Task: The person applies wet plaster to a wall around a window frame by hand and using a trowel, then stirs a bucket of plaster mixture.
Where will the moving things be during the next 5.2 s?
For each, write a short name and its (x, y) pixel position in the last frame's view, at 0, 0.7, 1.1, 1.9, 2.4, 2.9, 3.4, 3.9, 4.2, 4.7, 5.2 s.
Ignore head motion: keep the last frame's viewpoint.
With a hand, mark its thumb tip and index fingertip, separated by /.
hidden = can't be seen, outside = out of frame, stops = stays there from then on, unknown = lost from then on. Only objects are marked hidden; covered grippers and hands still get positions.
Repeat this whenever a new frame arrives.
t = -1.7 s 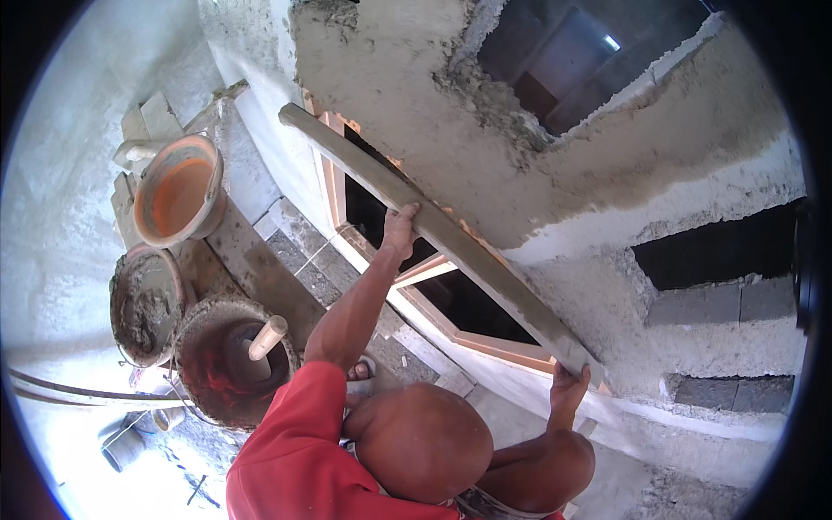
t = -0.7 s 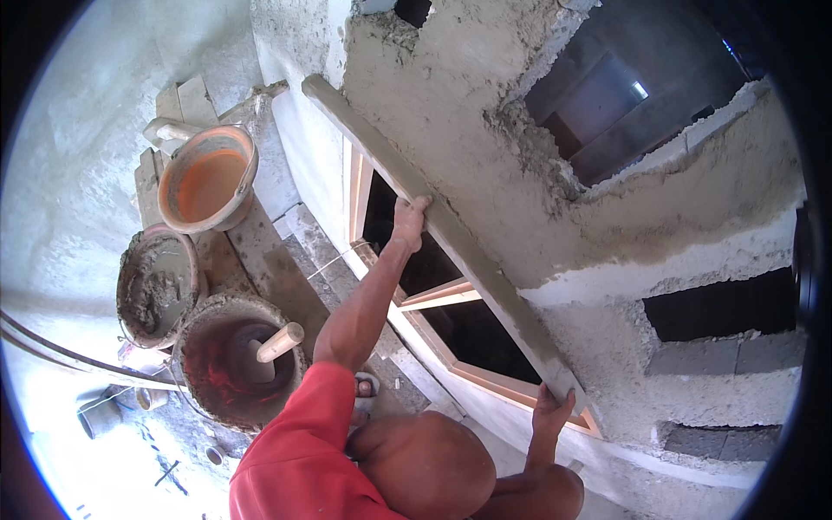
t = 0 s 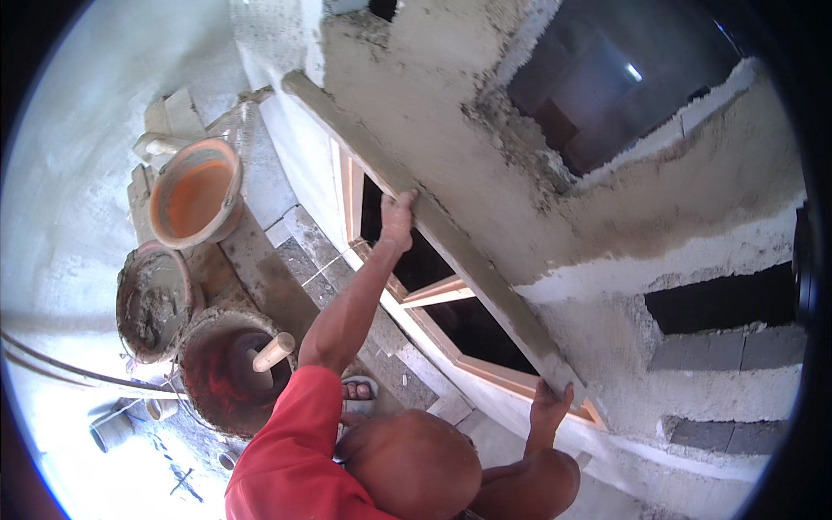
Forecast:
long wooden screed board: (439, 230) (455, 243) (442, 231) (464, 235) (500, 241) (552, 229) (491, 310) (611, 507) hidden hidden hidden
left hand: (412, 190)/(407, 187) (411, 184)/(408, 187) (388, 169)/(387, 173) (423, 176)/(420, 176) (472, 179)/(461, 179) (564, 233)/(546, 229) (540, 343)/(541, 327) outside/(630, 486) outside (224, 517)/(262, 472) (188, 512)/(231, 459)
right hand: (573, 383)/(566, 371) (585, 392)/(577, 379) (568, 369)/(561, 358) (608, 399)/(599, 384) (639, 420)/(633, 404) (668, 446)/(663, 429) (674, 483)/(686, 471) unknown

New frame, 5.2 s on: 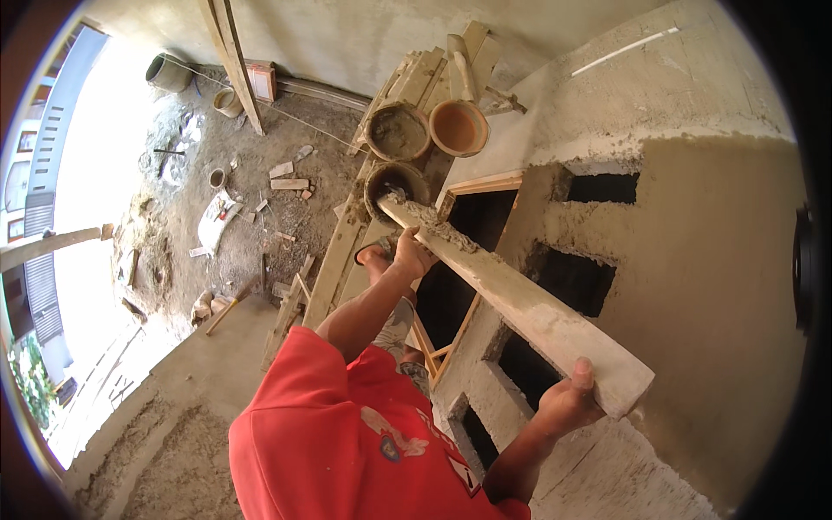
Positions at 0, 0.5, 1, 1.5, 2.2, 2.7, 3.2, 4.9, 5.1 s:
long wooden screed board: (487, 277) (499, 266) (488, 241) (498, 230) (499, 255) (517, 301) (468, 314) (486, 270) (483, 275)
left hand: (417, 225)/(434, 229) (440, 232)/(448, 231) (431, 221)/(441, 219) (509, 268)/(519, 214) (421, 204)/(413, 199) (450, 242)/(461, 255) (474, 272)/(459, 270) (498, 242)/(490, 240) (494, 248)/(486, 247)
right hand: (585, 363)/(628, 356) (615, 341)/(657, 340) (565, 288)/(621, 261) (554, 278)/(626, 259) (580, 300)/(635, 273) outside/(718, 482) (455, 485)/(458, 482) (436, 377)/(436, 377) (431, 384)/(430, 381)

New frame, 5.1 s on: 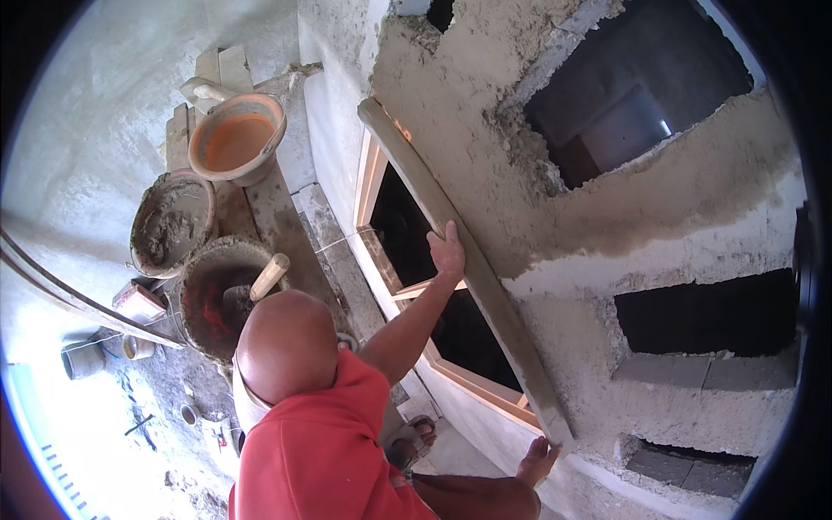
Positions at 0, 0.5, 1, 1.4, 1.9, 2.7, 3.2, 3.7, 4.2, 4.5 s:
long wooden screed board: (476, 266) (461, 232) (465, 227) (465, 233) (454, 209) (459, 202) (484, 232) (482, 226) (482, 213) (482, 214)
left hand: (449, 220)/(438, 231) (426, 163)/(415, 179) (433, 158)/(416, 171) (432, 167)/(419, 182) (415, 125)/(404, 142) (409, 110)/(406, 127) (444, 159)/(433, 175) (430, 125)/(428, 139) (430, 109)/(423, 127) (432, 113)/(429, 131)
right hand: (557, 443)/(551, 438) (551, 414)/(542, 402) (556, 414)/(548, 400) (558, 426)/(550, 411) (554, 404)/(544, 390) (569, 408)/(559, 393) (583, 441)/(577, 428) (590, 435)/(583, 420) (591, 425)/(582, 412) (593, 431)/(587, 416)

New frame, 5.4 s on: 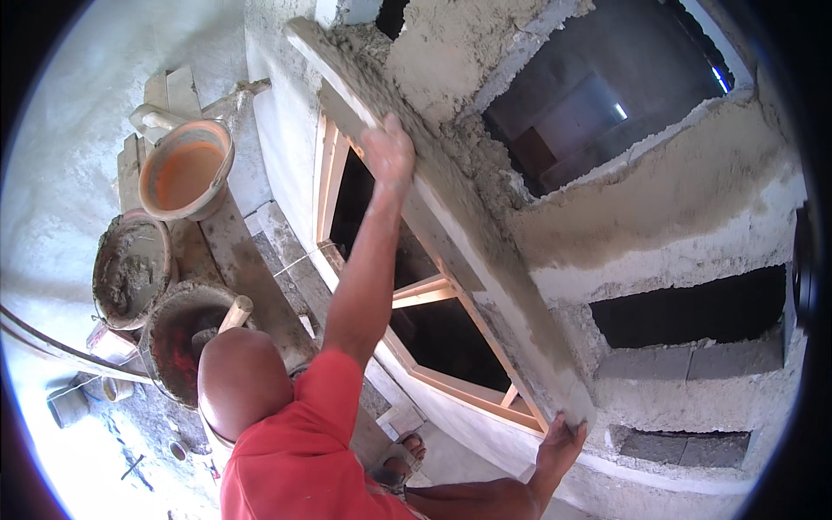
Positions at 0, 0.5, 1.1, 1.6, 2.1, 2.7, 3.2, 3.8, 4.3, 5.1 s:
long wooden screed board: (449, 214) (439, 267) (439, 277) (423, 216) (443, 224) (449, 178) (459, 180) (488, 128) (495, 179) (442, 298)
left hand: (391, 116)/(387, 134) (416, 230)/(408, 241) (408, 241)/(403, 251) (377, 151)/(370, 164) (395, 150)/(383, 166) (385, 82)/(374, 102) (392, 88)/(384, 108) (389, 14)/(378, 37) (403, 59)/(392, 80) (404, 270)/(406, 272)
right hand: (583, 421)/(575, 410) (565, 446)/(558, 437) (556, 440)/(549, 431) (547, 411)/(539, 399) (564, 423)/(556, 411) (586, 412)/(578, 399) (590, 418)/(582, 405) (629, 404)/(618, 387) (631, 443)/(626, 423) (586, 480)/(567, 475)

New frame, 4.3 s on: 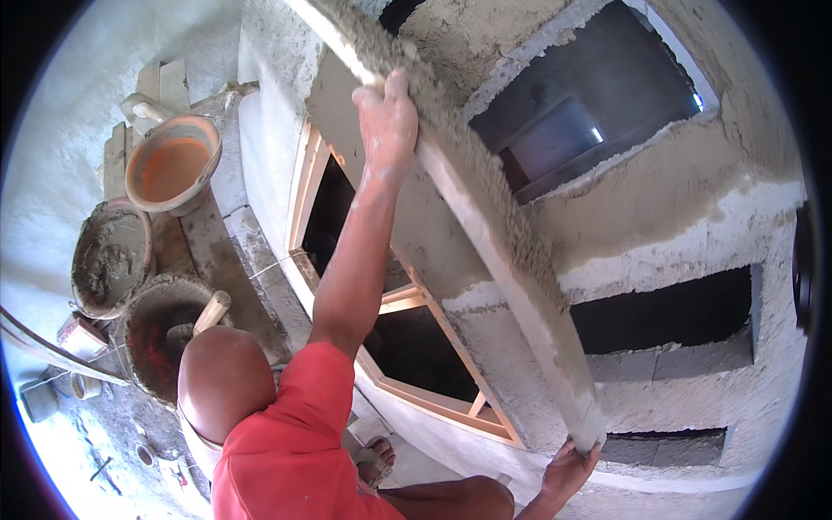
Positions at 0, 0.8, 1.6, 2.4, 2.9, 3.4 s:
long wooden screed board: (471, 192) (414, 306) (398, 311) (387, 320) stops
left hand: (398, 77)/(384, 95) (380, 275)/(382, 278) (371, 290)/(375, 280) (369, 314)/(371, 301) (371, 314)/(375, 303) (358, 303)/(364, 295)
right hand: (601, 445)/(595, 427) (557, 487)/(537, 482) (541, 492)/(541, 487) (426, 296)/(422, 285) (406, 297)/(406, 287) (492, 436)/(498, 410)

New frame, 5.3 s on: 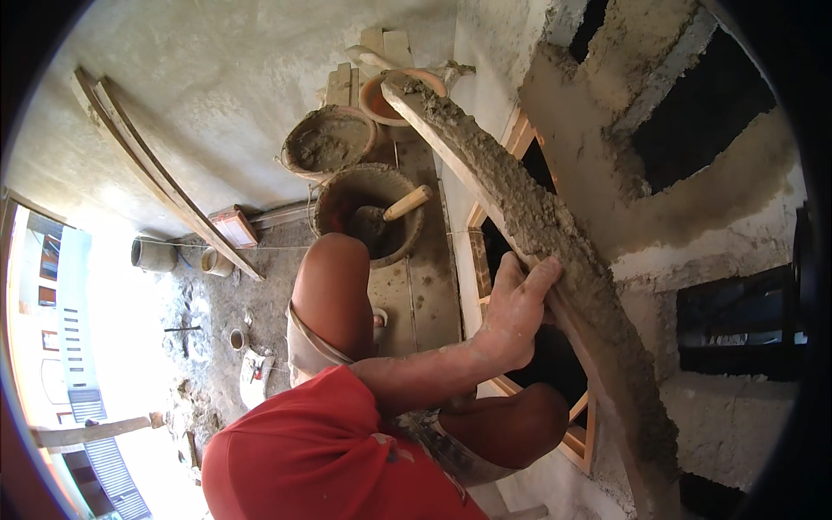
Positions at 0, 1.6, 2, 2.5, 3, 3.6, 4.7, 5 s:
long wooden screed board: (566, 266) (486, 38) (258, 16) (211, 72) (172, 82) (233, 10) (196, 98) (202, 106)
trowel with wooden handle: (394, 212) (394, 212) (394, 212) (403, 216) (393, 185) hidden (364, 219) (401, 200)
left hand: (550, 260)/(549, 257) (377, 187)/(418, 205) (349, 42)/outside (191, 31)/(148, 3) (150, 64)/(119, 35) outside (168, 54)/(120, 46) (152, 58)/(125, 47)

